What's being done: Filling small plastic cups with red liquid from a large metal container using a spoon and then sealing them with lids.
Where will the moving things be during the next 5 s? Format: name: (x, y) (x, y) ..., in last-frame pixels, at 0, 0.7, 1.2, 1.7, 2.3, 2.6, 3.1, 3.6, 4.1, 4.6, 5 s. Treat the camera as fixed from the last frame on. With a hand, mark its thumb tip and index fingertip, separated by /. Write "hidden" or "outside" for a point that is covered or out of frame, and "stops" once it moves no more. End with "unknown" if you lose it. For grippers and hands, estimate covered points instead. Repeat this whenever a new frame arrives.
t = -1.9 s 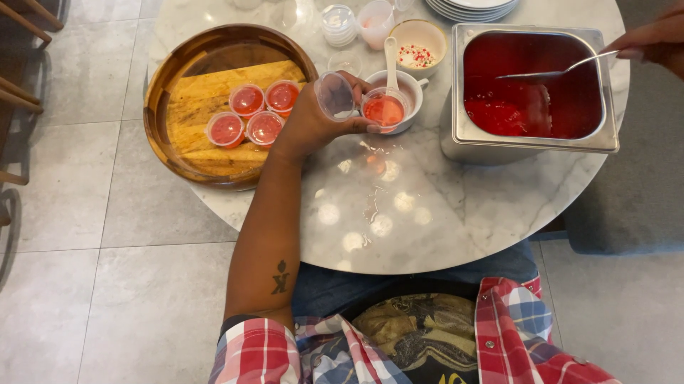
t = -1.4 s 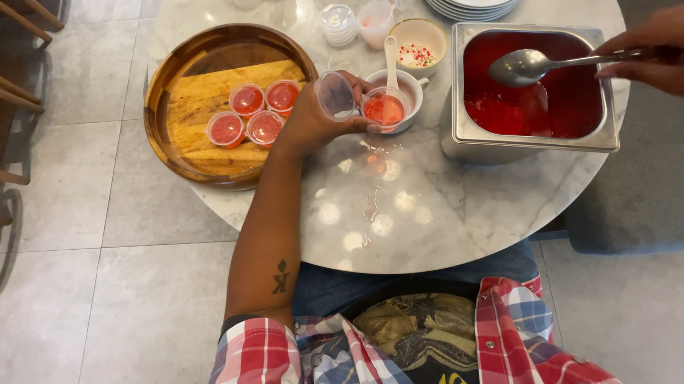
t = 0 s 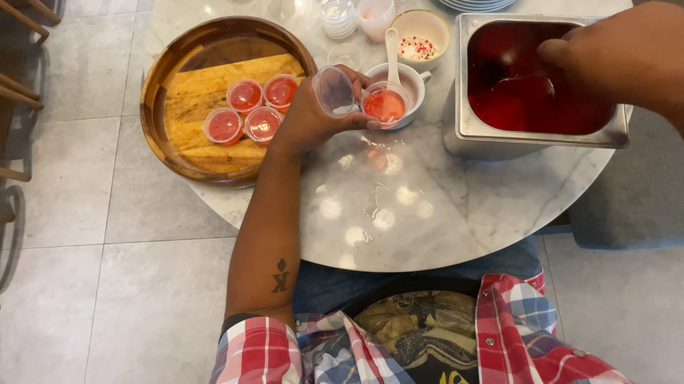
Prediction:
metal spoon: (529, 76) (525, 98) (522, 114) (538, 94) (548, 82) (552, 76) (557, 68) (559, 64) (566, 58) (563, 56) (528, 48)
right hand: (588, 70)/(565, 57) (583, 71)/(551, 69) (546, 109)/(531, 106) (568, 94)/(556, 78) (584, 90)/(577, 69) (594, 82)/(583, 62) (585, 73)/(594, 50) (592, 74)/(599, 46) (604, 63)/(609, 58) (616, 47)/(596, 49) (554, 54)/(561, 36)

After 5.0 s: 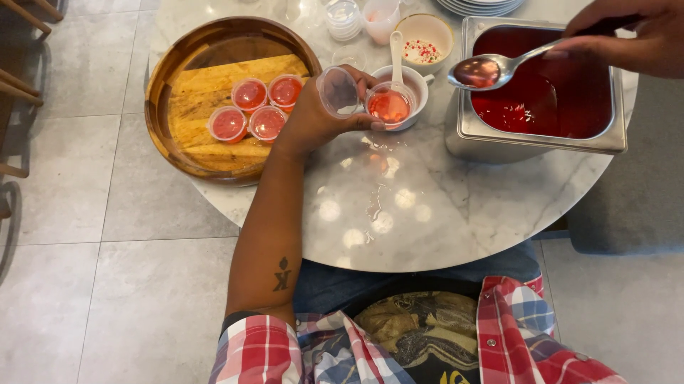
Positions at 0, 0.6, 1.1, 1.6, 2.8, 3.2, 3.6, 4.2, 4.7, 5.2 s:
metal spoon: (534, 52) (477, 52) (465, 52) (459, 51) (462, 52) (468, 51) (484, 37) (598, 19) (565, 55) (548, 66)
right hand: (560, 58)/(567, 41) (501, 47)/(510, 34) (492, 50)/(498, 29) (485, 52)/(496, 30) (481, 55)/(505, 29) (485, 54)/(510, 27) (502, 46)/(530, 20) (612, 27)/(631, 30) (581, 62)/(603, 48) (580, 64)/(583, 51)

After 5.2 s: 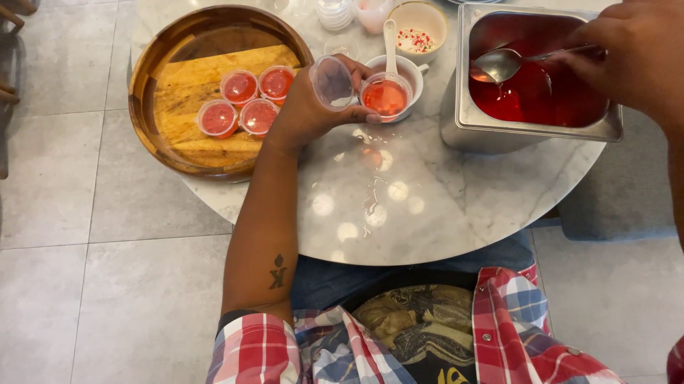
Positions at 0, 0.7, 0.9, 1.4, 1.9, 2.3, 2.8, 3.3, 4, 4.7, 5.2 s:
metal spoon: (537, 58) (547, 54) (553, 44) (477, 42) (457, 43) (473, 41) (573, 43) (538, 73) (544, 65) (538, 78) (535, 56)
right hand: (568, 56)/(570, 42) (572, 65)/(582, 51) (578, 55)/(595, 40) (503, 54)/(517, 19) (477, 46)/(506, 22) (487, 47)/(517, 24) (587, 56)/(611, 33) (559, 72)/(565, 59) (562, 78)/(578, 56) (566, 88)/(567, 67) (560, 66)/(565, 48)

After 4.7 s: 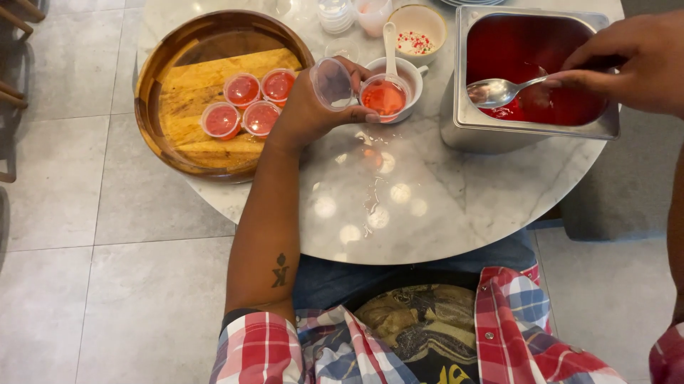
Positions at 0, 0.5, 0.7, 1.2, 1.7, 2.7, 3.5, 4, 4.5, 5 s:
metal spoon: (538, 81) (533, 60) (506, 52) (450, 46) (445, 52) (517, 67) (525, 85) (515, 99) (539, 105) (539, 105)
left hand: (378, 115)/(352, 94) (378, 114)/(351, 94) (379, 116)/(351, 94) (379, 116)/(350, 95) (378, 115)/(352, 94) (380, 114)/(354, 92) (382, 116)/(353, 95) (379, 119)/(352, 96) (375, 120)/(353, 99) (378, 129)/(360, 97)
right hand: (565, 91)/(566, 70) (558, 69)/(564, 52) (526, 57)/(541, 40) (472, 51)/(494, 22) (460, 58)/(496, 33) (534, 84)/(546, 66) (538, 87)/(540, 74) (528, 104)/(534, 88) (545, 119)/(551, 93) (387, 169)/(408, 116)

